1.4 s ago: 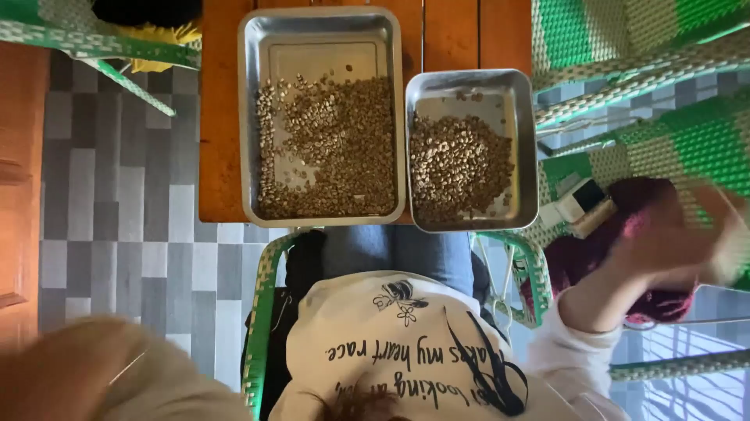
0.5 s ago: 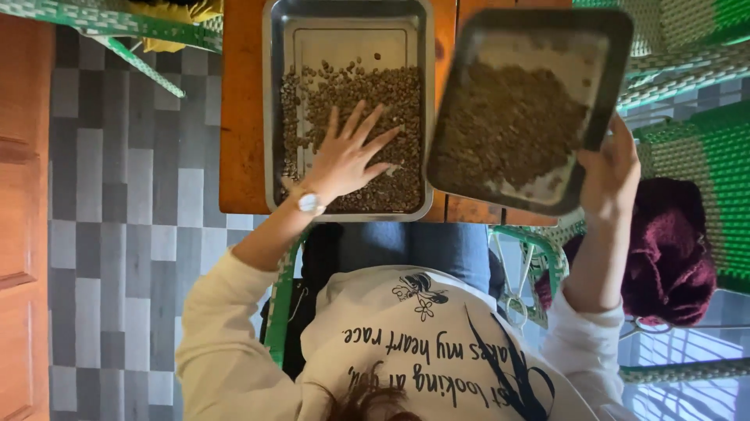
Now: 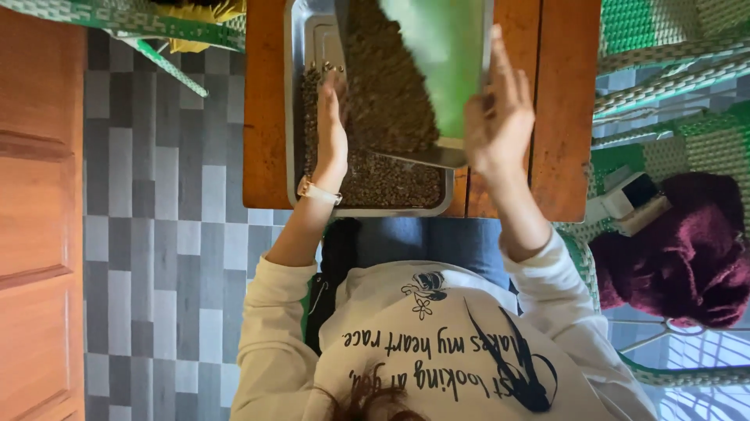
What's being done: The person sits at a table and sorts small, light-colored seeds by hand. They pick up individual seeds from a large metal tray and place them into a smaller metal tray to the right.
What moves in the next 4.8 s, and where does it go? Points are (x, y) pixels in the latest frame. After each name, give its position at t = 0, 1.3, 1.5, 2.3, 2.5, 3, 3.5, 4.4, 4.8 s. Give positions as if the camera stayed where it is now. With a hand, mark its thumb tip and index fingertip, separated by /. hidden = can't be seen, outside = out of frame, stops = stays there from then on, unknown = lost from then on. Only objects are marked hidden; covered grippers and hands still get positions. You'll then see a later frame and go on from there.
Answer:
small metal tray: (416, 76) (562, 57) (584, 63) (532, 122) (532, 126) (535, 141) stops
left hand: (329, 91)/(331, 69) (417, 115)/(410, 70) (411, 120)/(404, 82) (417, 158)/(418, 131) (395, 157)/(401, 142) (380, 152)/(387, 150) (380, 167)/(394, 157) (383, 172)/(394, 171) (396, 166)/(395, 157)
right hand: (490, 96)/(499, 39) (573, 107)/(635, 69) (592, 120)/(626, 83) (584, 153)/(590, 145) (584, 154)/(590, 145) (411, 165)/(406, 158) (408, 170)/(404, 166) (483, 165)/(490, 153) (399, 181)/(394, 167)

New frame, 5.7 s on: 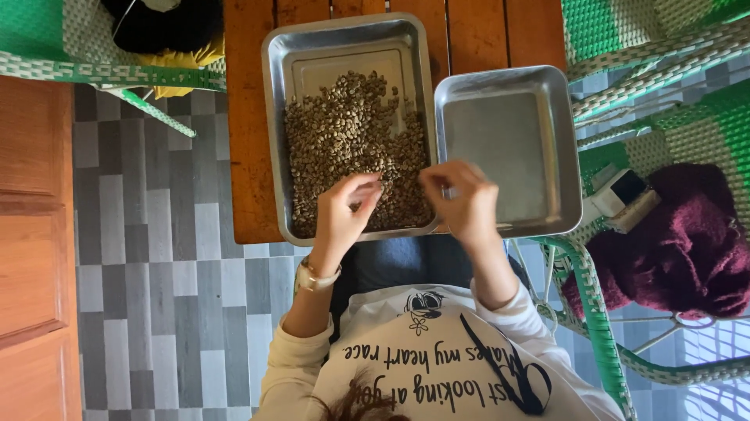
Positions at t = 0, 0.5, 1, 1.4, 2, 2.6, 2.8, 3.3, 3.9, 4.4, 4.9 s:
left hand: (380, 191)/(380, 176) (377, 195)/(377, 188) (389, 189)/(388, 183) (388, 192)/(389, 186) (392, 205)/(396, 199) (390, 194)/(388, 186) (396, 207)/(395, 198) (390, 203)/(396, 194) (387, 207)/(387, 187) (380, 188)/(386, 186) (391, 211)/(384, 200)
right hand: (426, 176)/(425, 173) (474, 169)/(477, 163) (398, 193)/(394, 186) (386, 197)/(383, 185) (392, 208)/(391, 197) (442, 180)/(450, 175) (396, 209)/(399, 197) (399, 203)/(397, 202) (485, 169)/(486, 165) (447, 184)/(446, 182) (392, 211)/(387, 208)

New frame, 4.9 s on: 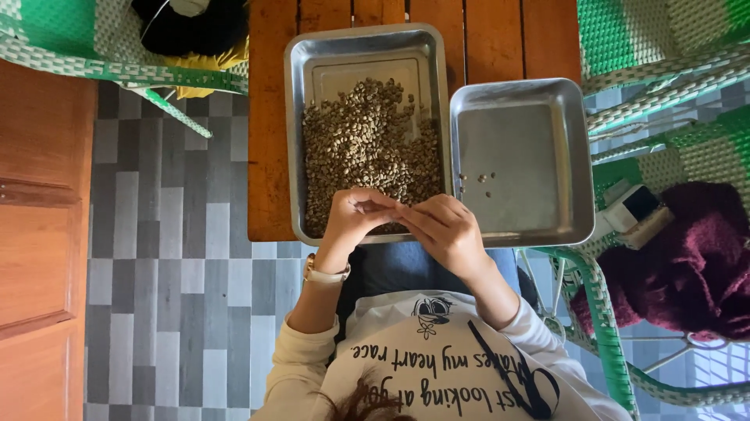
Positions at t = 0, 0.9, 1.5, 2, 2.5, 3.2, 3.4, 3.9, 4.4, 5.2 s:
left hand: (402, 215)/(396, 204) (396, 200)/(391, 190) (404, 200)/(397, 176) (409, 212)/(409, 180) (388, 213)/(386, 182) (332, 197)/(329, 178) (320, 194)/(317, 175) (309, 199)/(305, 181) (307, 201)/(304, 184) (380, 196)/(379, 169)
right hand: (405, 214)/(399, 210) (442, 192)/(439, 189) (411, 209)/(411, 204) (416, 212)/(414, 206) (573, 176)/(569, 177) (560, 185)/(558, 185) (552, 187)/(549, 187) (538, 186)/(535, 186) (526, 191)/(522, 191) (466, 200)/(460, 200)

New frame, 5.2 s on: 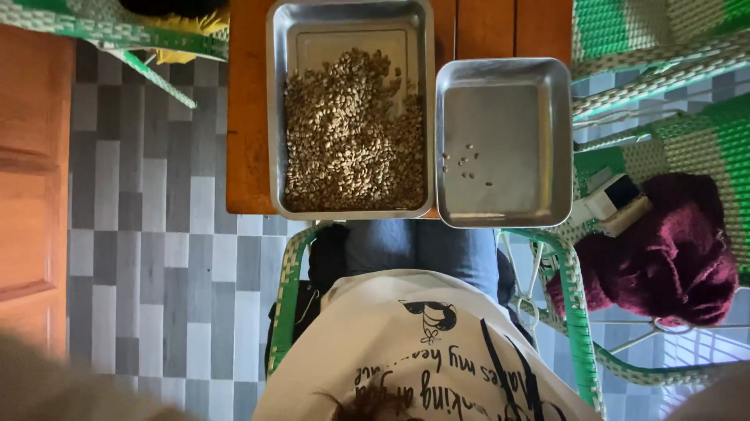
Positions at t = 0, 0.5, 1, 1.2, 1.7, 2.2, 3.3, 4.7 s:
left hand: (355, 176)/(355, 148) (369, 175)/(375, 165) (367, 178)/(373, 178) (366, 174)/(372, 175) (362, 170)/(369, 168) (387, 204)/(389, 193) (422, 157)/(447, 148) (361, 176)/(368, 169)
right hand: (444, 184)/(438, 184) (372, 199)/(376, 186) (382, 186)/(380, 187) (380, 184)/(377, 185) (471, 164)/(468, 161) (391, 200)/(391, 190) (499, 147)/(499, 135) (388, 182)/(387, 178)

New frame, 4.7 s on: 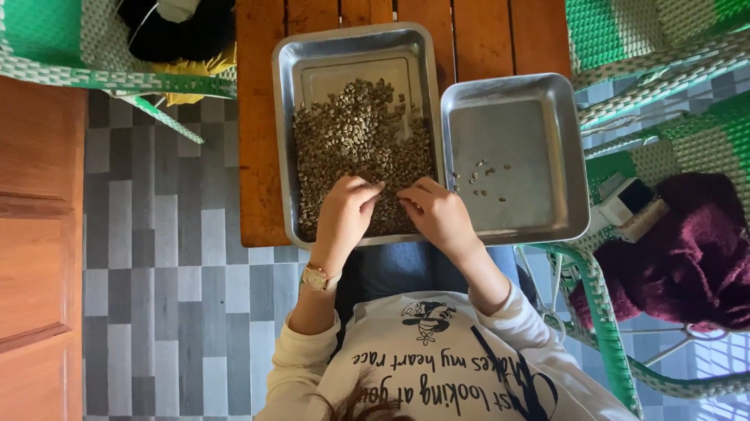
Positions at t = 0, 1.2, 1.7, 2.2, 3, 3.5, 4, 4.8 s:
left hand: (375, 195)/(381, 188) (395, 203)/(396, 187) (387, 197)/(389, 194) (403, 209)/(399, 196) (394, 204)/(399, 177) (381, 195)/(383, 188) (396, 195)/(393, 189) (403, 235)/(405, 202)
right hand: (402, 199)/(401, 195) (465, 179)/(466, 173) (498, 175)/(504, 163) (403, 210)/(398, 201) (418, 204)/(418, 200) (482, 180)/(494, 157) (428, 195)/(422, 184) (402, 227)/(400, 223)

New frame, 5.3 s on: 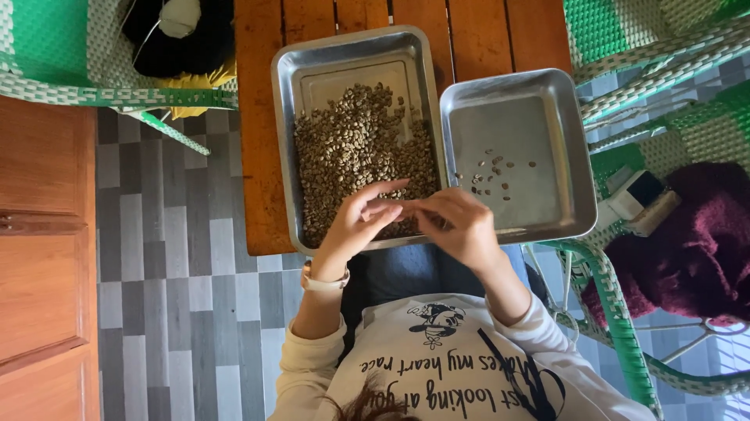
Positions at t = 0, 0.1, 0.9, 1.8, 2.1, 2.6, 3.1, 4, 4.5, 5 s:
left hand: (401, 212)/(405, 185) (393, 208)/(394, 193) (381, 194)/(382, 189) (403, 211)/(408, 164) (402, 204)/(398, 158) (395, 207)/(394, 186) (381, 194)/(385, 189) (392, 198)/(384, 191) (410, 209)/(406, 201) (415, 204)/(420, 186)
right hand: (416, 208)/(416, 200) (440, 192)/(441, 185) (452, 187)/(454, 177) (407, 216)/(406, 210) (413, 208)/(412, 206) (474, 175)/(474, 175) (461, 178)/(467, 172) (417, 202)/(413, 192) (407, 214)/(405, 206) (423, 196)/(422, 192)

